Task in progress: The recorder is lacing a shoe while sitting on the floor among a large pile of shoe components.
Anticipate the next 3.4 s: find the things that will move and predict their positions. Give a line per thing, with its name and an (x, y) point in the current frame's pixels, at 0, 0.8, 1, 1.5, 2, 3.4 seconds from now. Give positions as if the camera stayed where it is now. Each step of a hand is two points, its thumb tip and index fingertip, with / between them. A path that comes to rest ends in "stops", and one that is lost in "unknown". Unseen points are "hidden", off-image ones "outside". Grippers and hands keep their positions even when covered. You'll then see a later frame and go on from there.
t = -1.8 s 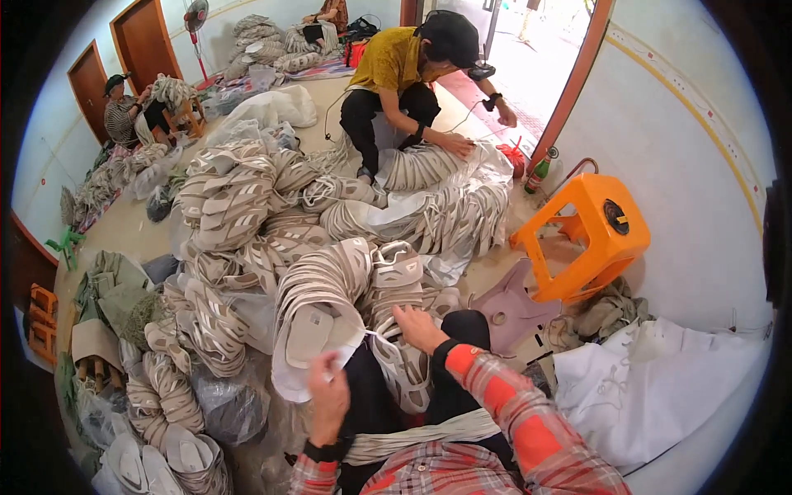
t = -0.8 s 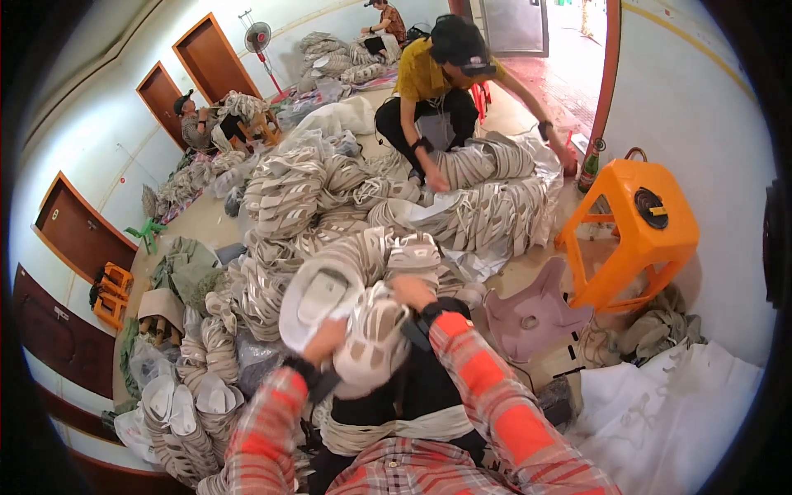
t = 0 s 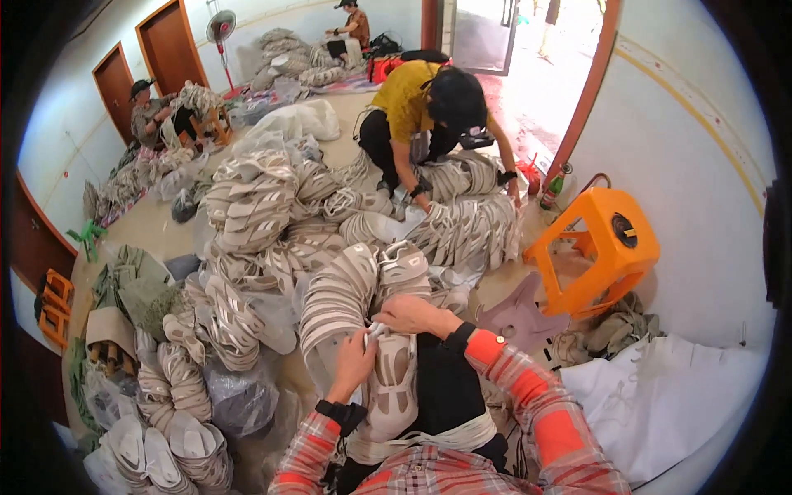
left hand: (376, 339)/(368, 332) (385, 374)/(376, 351) (379, 362)/(375, 334) (394, 353)/(397, 332) (410, 353)/(393, 332) (374, 409)/(363, 384)
right hand: (385, 322)/(391, 318) (382, 335)/(386, 328) (382, 339)/(384, 330) (422, 346)/(415, 338) (427, 345)/(423, 337) (411, 411)/(412, 405)

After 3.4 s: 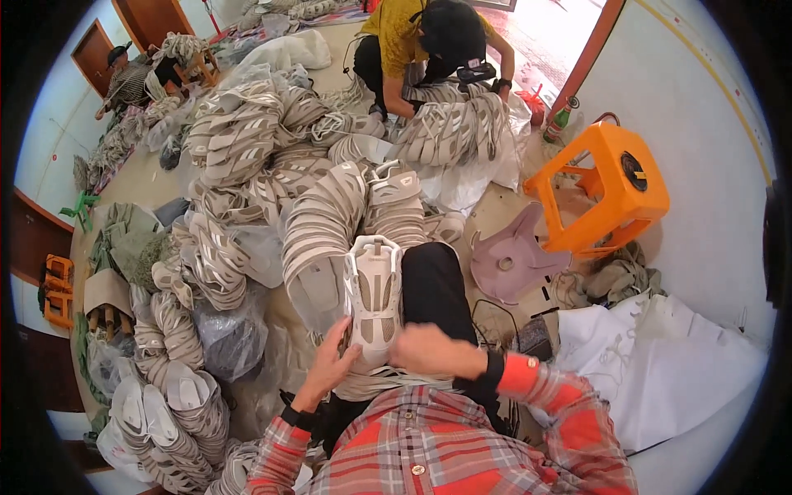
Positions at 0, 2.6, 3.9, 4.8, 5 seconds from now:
flat cream shoelace: (396, 375) (429, 328) (438, 324) (373, 310) (368, 312)
left hand: (358, 347)/(347, 318) (360, 317)/(358, 303) (371, 315)/(368, 303) (185, 258)/(180, 255) (85, 328)/(80, 325)
right hand: (397, 350)/(400, 343) (401, 313)/(402, 309) (390, 310)/(386, 299) (549, 368)/(532, 336) (642, 313)/(637, 303)

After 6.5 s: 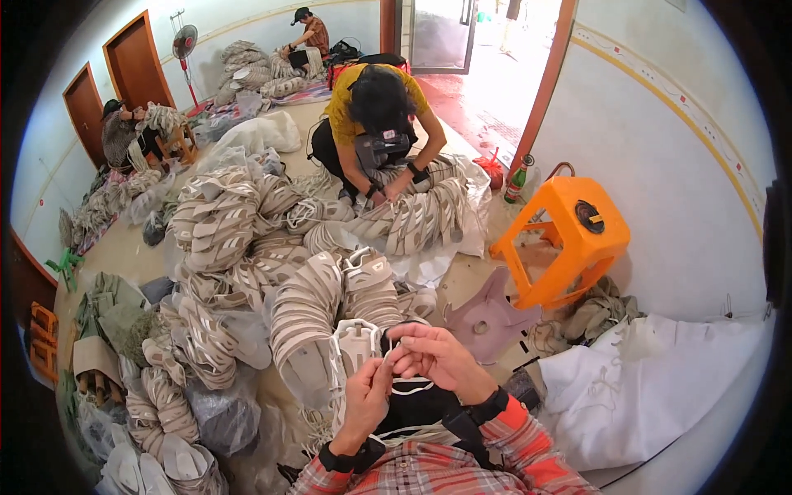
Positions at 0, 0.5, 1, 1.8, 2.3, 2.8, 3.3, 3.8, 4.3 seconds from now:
beige and white shoe upper: (356, 355) (361, 359) (357, 363) (360, 371) (361, 367) (357, 383) (363, 373) (360, 372) (362, 379)
flat cream shoelace: (398, 380) (386, 385) (375, 388) (338, 332) (314, 316) (339, 406) (376, 384) stops
left hand: (387, 364)/(397, 372) (387, 387)/(391, 393) (386, 394)/(389, 396) (375, 403)/(372, 396) (371, 391)/(364, 390) (241, 356)/(247, 366) (367, 372)/(373, 373) (370, 378)/(374, 382) (372, 381)/(371, 381)
right hand: (412, 336)/(394, 338) (396, 376)/(386, 374) (385, 379)/(379, 380) (626, 121)/(589, 117) (734, 136)/(712, 125) (753, 189)/(738, 180) (388, 364)/(390, 364) (384, 388)/(386, 385) (390, 387)/(390, 388)

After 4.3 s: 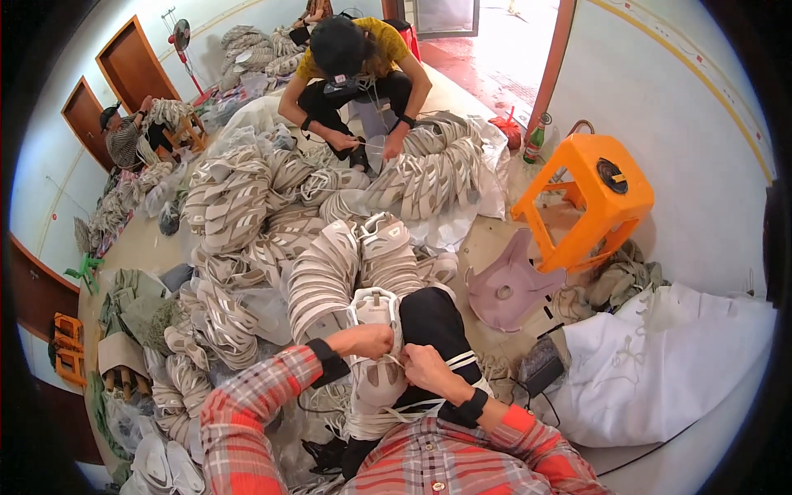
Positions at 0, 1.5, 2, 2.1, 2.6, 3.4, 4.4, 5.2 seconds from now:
flat cream shoelace: (391, 359) (276, 324) (361, 359) (367, 357) (323, 363) (282, 420) (361, 361) (368, 356)
left hand: (387, 352)/(386, 352) (105, 204)/(115, 199) (380, 397)/(384, 384) (361, 376)/(356, 361) (297, 373)/(300, 375) (172, 474)/(175, 476) (350, 364)/(351, 363) (361, 362)/(360, 362)
right hand: (405, 359)/(405, 358) (364, 348)/(372, 351) (339, 324)/(350, 333) (347, 308)/(352, 317) (337, 344)/(337, 341) (327, 381)/(333, 380) (372, 348)/(371, 346) (377, 351)/(373, 352)

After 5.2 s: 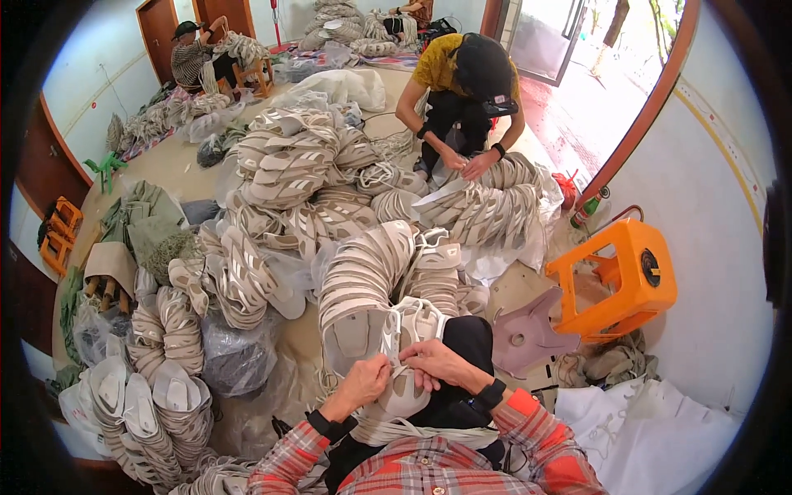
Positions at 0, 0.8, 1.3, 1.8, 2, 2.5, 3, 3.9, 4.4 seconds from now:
flat cream shoelace: (397, 364) (396, 361) (418, 343) (481, 358) (489, 363) (446, 361) (420, 358) (420, 362) (418, 365)
left hand: (389, 368)/(386, 367) (396, 365)/(391, 373) (391, 366)/(389, 359) (380, 376)/(380, 384) (391, 374)/(396, 371) (399, 356)/(395, 344) (391, 304)/(391, 312) (419, 351)/(418, 353) (415, 358)/(417, 356)
right hand: (409, 361)/(401, 361) (406, 353)/(408, 352) (480, 302)/(475, 296) (649, 310)/(647, 308) (671, 316)/(670, 315) (540, 353)/(536, 344) (442, 352)/(439, 350) (423, 373)/(426, 369) (428, 365)/(433, 357)

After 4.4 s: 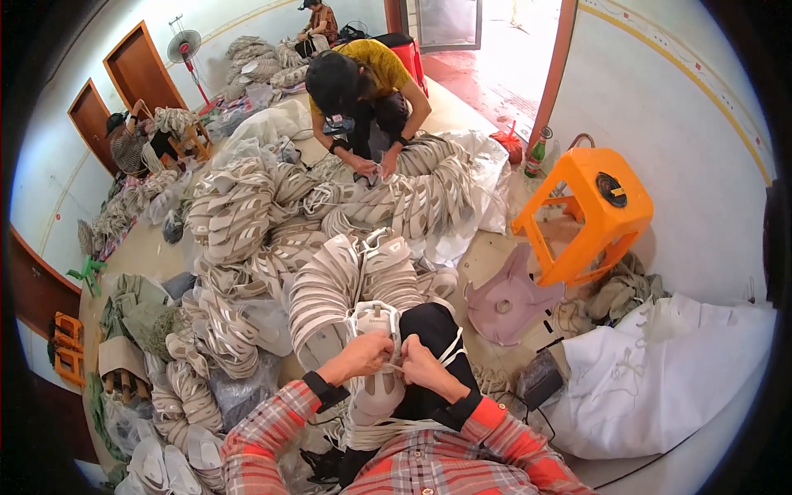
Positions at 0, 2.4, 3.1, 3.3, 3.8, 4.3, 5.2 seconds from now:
flat cream shoelace: (394, 364) (302, 354) (362, 351) (363, 354) (368, 342) (434, 334) (397, 350)
left hand: (387, 358)/(390, 355) (181, 250)/(187, 245) (357, 353)/(352, 354) (360, 353)/(356, 361) (252, 352)/(260, 338) (339, 365)/(346, 356) (385, 342)/(389, 342)
right hand: (404, 361)/(406, 352) (344, 385)/(347, 382) (372, 351)/(364, 349) (369, 353)/(365, 354) (439, 286)/(439, 288) (633, 253)/(631, 253) (412, 351)/(411, 345)

